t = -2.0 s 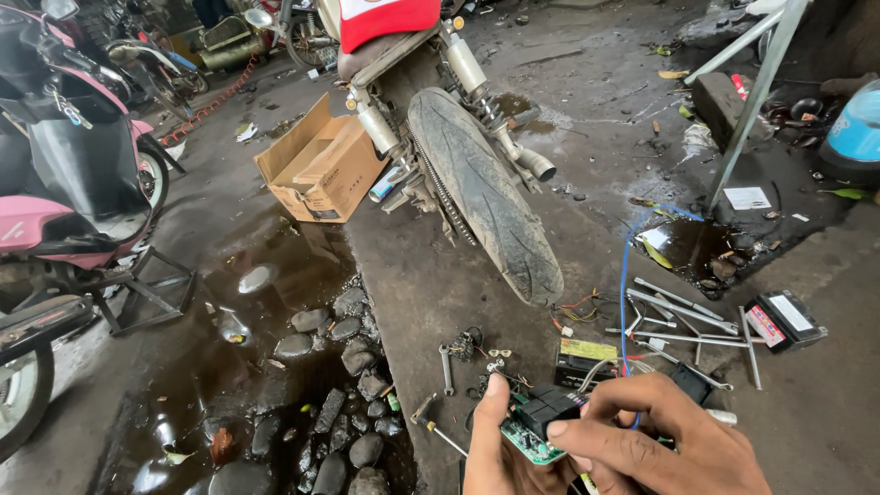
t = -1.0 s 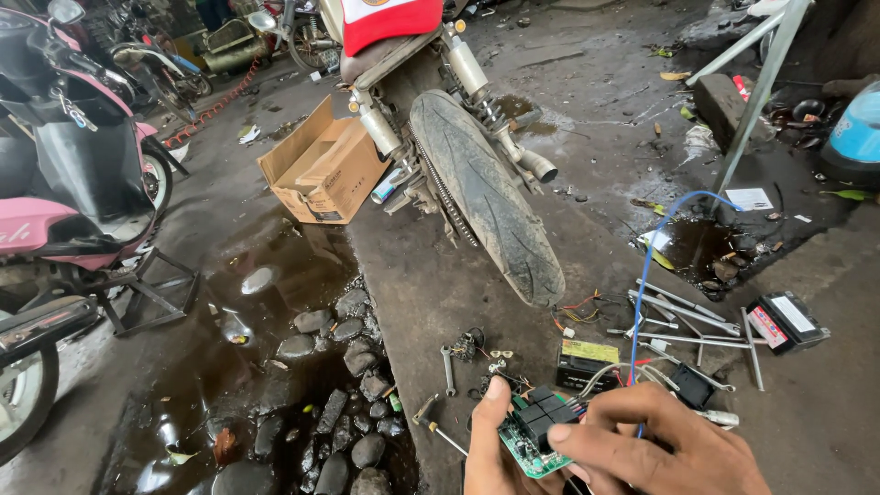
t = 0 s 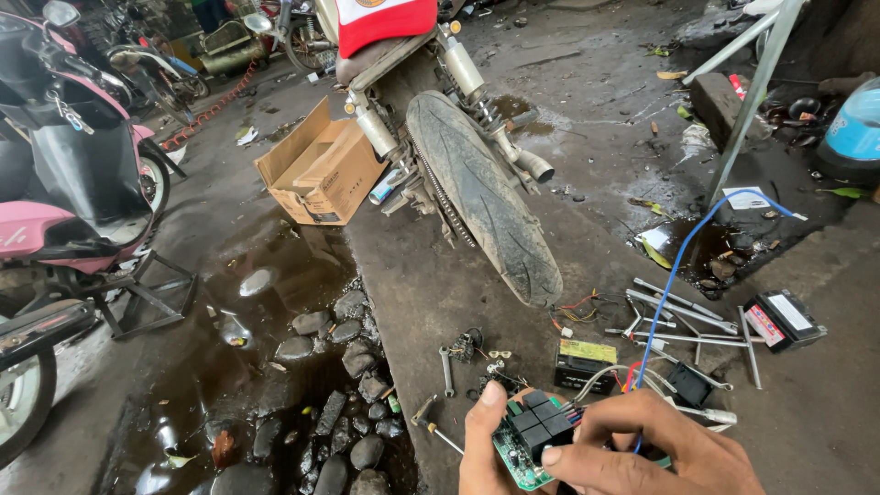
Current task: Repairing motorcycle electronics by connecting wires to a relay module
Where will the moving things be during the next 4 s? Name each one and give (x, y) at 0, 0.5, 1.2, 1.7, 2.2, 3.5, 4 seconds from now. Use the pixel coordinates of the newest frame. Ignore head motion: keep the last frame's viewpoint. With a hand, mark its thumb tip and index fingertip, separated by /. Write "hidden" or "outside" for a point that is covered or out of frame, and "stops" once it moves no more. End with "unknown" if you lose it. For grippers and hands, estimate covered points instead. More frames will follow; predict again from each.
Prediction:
left hand: (494, 386)/(560, 416) (492, 387)/(555, 416) (483, 392)/(538, 427) (485, 393)/(533, 434) (491, 394)/(542, 406) (485, 393)/(539, 428) (483, 393)/(544, 422)
right hand: (561, 468)/(575, 462) (565, 483)/(550, 470) (578, 486)/(541, 463) (571, 474)/(571, 460) (587, 471)/(564, 481) (574, 483)/(545, 468) (570, 472)/(583, 493)

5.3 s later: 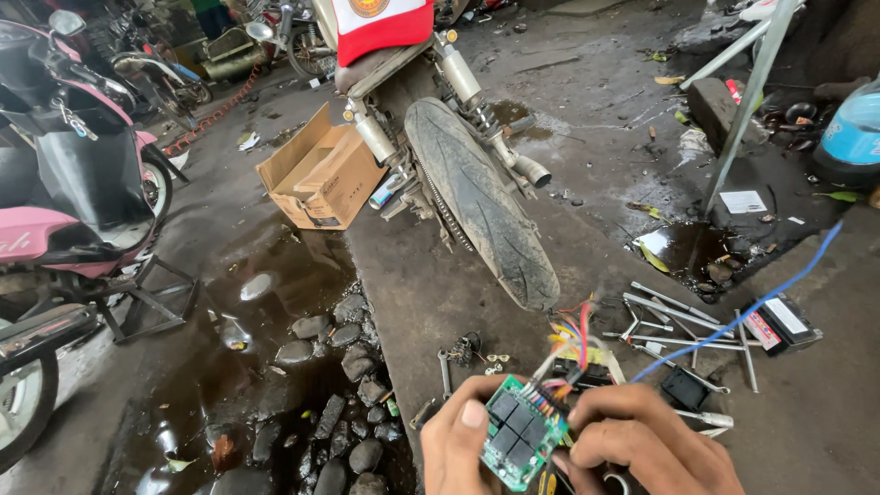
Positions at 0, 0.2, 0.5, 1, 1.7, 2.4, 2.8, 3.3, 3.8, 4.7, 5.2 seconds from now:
green relay circuit board with colored wires: (521, 432) (520, 423) (527, 416) (542, 418) (550, 421) (582, 422) (599, 434) (606, 439) (607, 461) (603, 459) (597, 458)
left hand: (483, 400)/(535, 392) (476, 403)/(520, 381) (476, 405)/(508, 383) (506, 414)/(518, 391) (513, 422)/(527, 396) (552, 429)/(556, 396) (571, 443)/(570, 419) (596, 442)/(584, 416) (600, 442)/(605, 413) (617, 482)/(611, 418) (613, 476)/(608, 416)
right hand: (561, 439)/(581, 471) (569, 432)/(581, 469) (563, 449)/(558, 396) (575, 434)/(561, 417) (590, 430)/(574, 411) (610, 438)/(579, 401) (627, 459)/(596, 410) (631, 474)/(606, 421) outside/(619, 440) (642, 494)/(641, 485) (640, 494)/(628, 466)

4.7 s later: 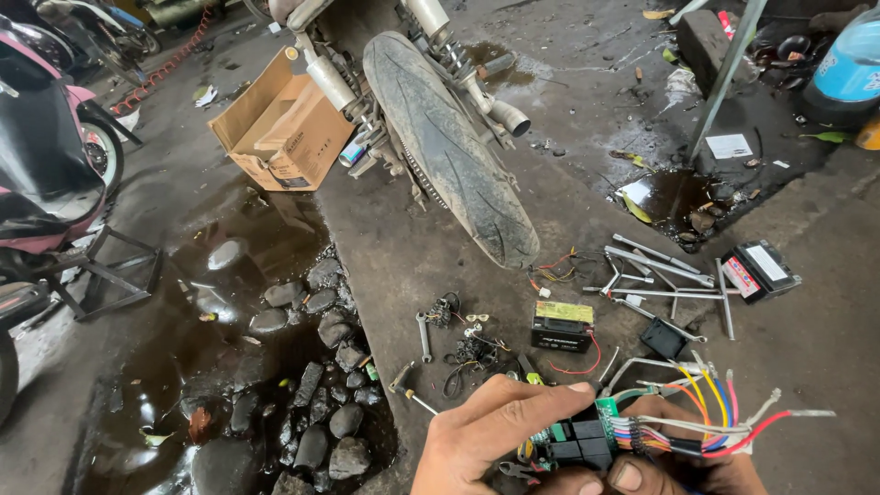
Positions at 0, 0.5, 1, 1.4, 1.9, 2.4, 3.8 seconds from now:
right hand: (623, 474)/(621, 462) (620, 471)/(608, 439) (621, 463)/(609, 428) (618, 466)/(613, 442) (616, 460)/(609, 437) (618, 456)/(627, 445) (622, 455)/(648, 447)

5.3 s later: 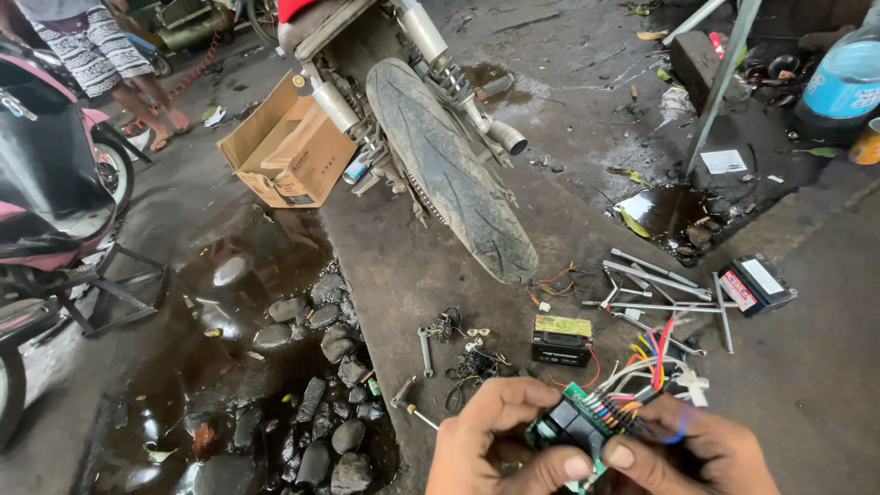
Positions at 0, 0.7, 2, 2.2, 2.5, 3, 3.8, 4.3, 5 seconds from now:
green relay circuit board with colored wires: (575, 432) (573, 400) (584, 378) (556, 369) (550, 385) (583, 409) (563, 374) stops
left hand: (587, 457)/(557, 403) (550, 395)/(550, 377) (573, 385)/(577, 347) (543, 374)/(536, 341) (535, 386)/(524, 346) (557, 408)/(562, 360) (535, 399)/(529, 337) (549, 405)/(531, 339) (533, 388)/(531, 345)
right hand: (612, 453)/(602, 415) (611, 404)/(600, 382) unknown

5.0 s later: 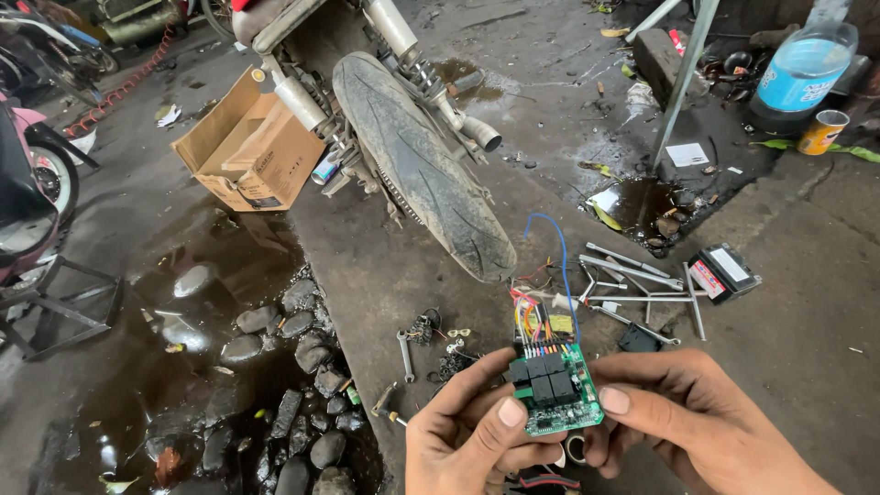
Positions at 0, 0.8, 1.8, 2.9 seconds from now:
green relay circuit board with colored wires: (554, 389) (550, 399) (555, 403) (578, 417)
left hand: (518, 407)/(513, 357) (502, 382)/(515, 421) (529, 435)/(514, 383) (557, 433)/(541, 404)
right hand: (595, 392)/(548, 402) (588, 387)/(580, 451) (606, 394)/(564, 353) (605, 416)/(557, 377)

